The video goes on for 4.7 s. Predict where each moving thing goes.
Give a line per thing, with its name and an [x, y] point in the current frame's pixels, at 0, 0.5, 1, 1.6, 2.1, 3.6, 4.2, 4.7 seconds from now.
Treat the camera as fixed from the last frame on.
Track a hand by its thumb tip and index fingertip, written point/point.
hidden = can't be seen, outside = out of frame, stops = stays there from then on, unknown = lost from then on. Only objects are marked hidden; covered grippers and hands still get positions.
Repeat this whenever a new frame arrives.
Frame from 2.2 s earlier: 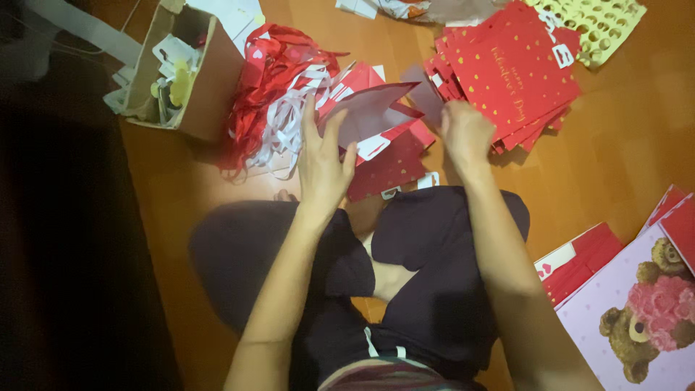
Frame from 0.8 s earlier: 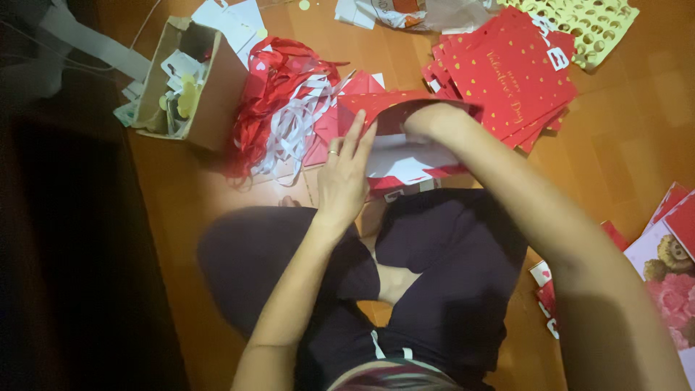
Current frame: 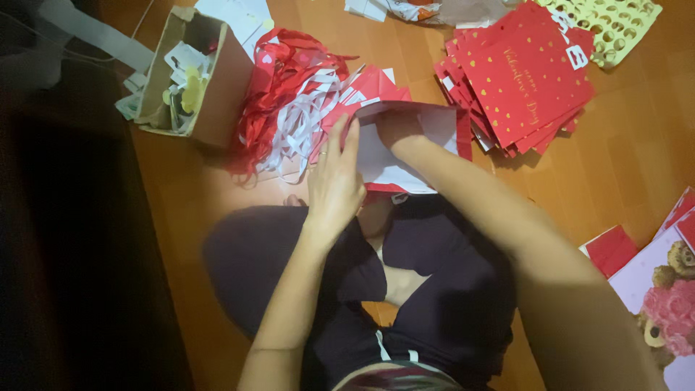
red Valentine's gift bag with gold hearts: [410, 147] [408, 156] [408, 155] [407, 117] [401, 132] [536, 71] [522, 69] [522, 69]
bundle of red and white ribbons: [289, 102] [289, 102] [289, 102] [289, 102] [289, 102] [289, 102] [280, 88] [296, 99]
left hand: [350, 177]/[354, 122] [361, 180]/[358, 128] [360, 176]/[359, 129] [382, 151]/[349, 98] [378, 155]/[356, 105] [400, 160]/[391, 126] [332, 69]/[325, 41] [333, 58]/[309, 43]
right hand: [381, 124]/[382, 120] [378, 160]/[373, 130] [378, 149]/[381, 129] [478, 109]/[478, 89] [422, 144]/[430, 103] [562, 98]/[606, 84] [368, 126]/[380, 95] [370, 128]/[380, 98]

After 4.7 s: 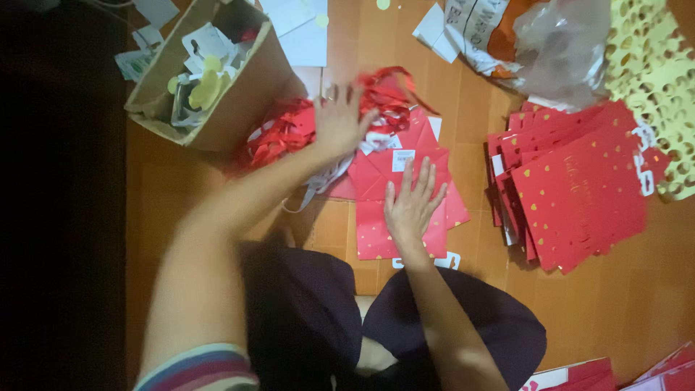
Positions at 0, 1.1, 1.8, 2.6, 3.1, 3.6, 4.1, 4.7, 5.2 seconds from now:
red Valentine's gift bag with gold hearts: [393, 201] [393, 201] [393, 201] [393, 201] [393, 201] [393, 201] [379, 202] [419, 217] [425, 232]
bundle of red and white ribbons: [320, 128] [302, 135] stops
stack of grey and white cardboard inserts: [302, 35] [302, 35] [390, 159] [404, 223] [386, 229] [395, 236] [471, 256] outside outside
left hand: [376, 101]/[355, 73] [293, 45]/outside [362, 167]/[359, 147] [373, 258]/[401, 220] [376, 247]/[387, 222] [375, 248]/[390, 227] [343, 228]/[348, 224] [385, 266]/[398, 260] [378, 302]/[409, 307]
right hand: [390, 185]/[412, 159] [387, 187]/[409, 162] [408, 197]/[421, 171] [420, 216]/[427, 219] [388, 236]/[404, 214] [398, 227]/[428, 200] [485, 239]/[512, 226] [401, 247]/[401, 235] [409, 216]/[414, 205]

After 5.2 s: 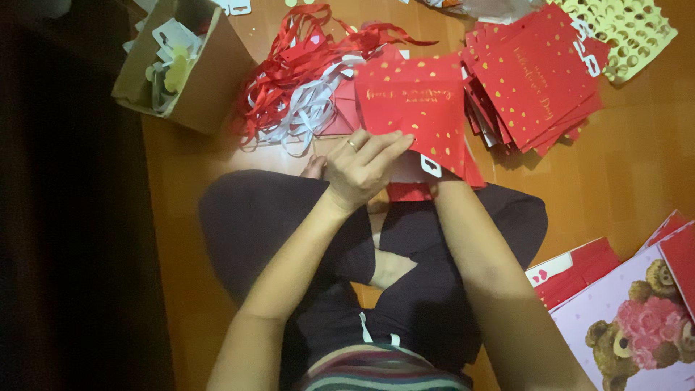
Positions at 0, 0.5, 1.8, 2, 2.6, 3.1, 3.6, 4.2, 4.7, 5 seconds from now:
red Valentine's gift bag with gold hearts: [413, 122] [407, 109] [402, 110] [395, 109] [349, 129] [388, 110] [389, 112] [386, 115] [373, 88] [410, 101]
grey and white cardboard insert: hidden hidden [488, 117] [554, 114] [397, 110] [403, 121] hidden hidden hidden hidden
left hand: [381, 152]/[405, 135] [361, 116]/[372, 98] [358, 114]/[363, 96] [372, 114]/[365, 97] [353, 119]/[350, 81] [363, 147]/[379, 100] [356, 144]/[374, 97] [350, 146]/[366, 103] [352, 124]/[355, 96] [371, 123]/[344, 68]
right hand: [399, 129]/[402, 120] [472, 121]/[460, 122] [460, 138]/[515, 102] [543, 142]/[550, 101] [431, 136]/[414, 113] [392, 102]/[391, 86] [382, 92]/[387, 84] [370, 121]/[376, 111] [375, 140]/[370, 125] [460, 146]/[512, 91]

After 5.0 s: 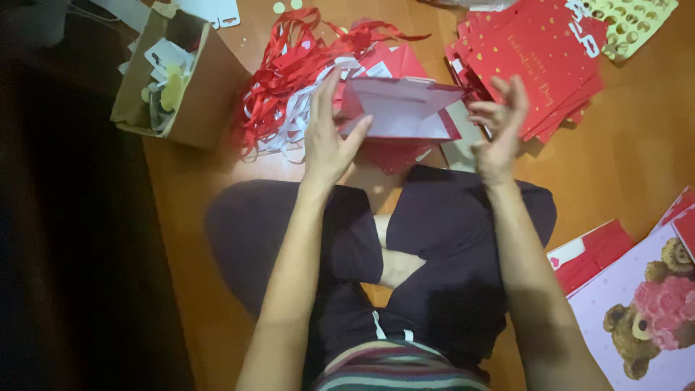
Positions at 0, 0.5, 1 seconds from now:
left hand: [369, 122]/[336, 69] [378, 112]/[358, 69] [374, 121]/[361, 69]
right hand: [461, 139]/[510, 78] [423, 112]/[426, 93] [421, 120]/[430, 90]

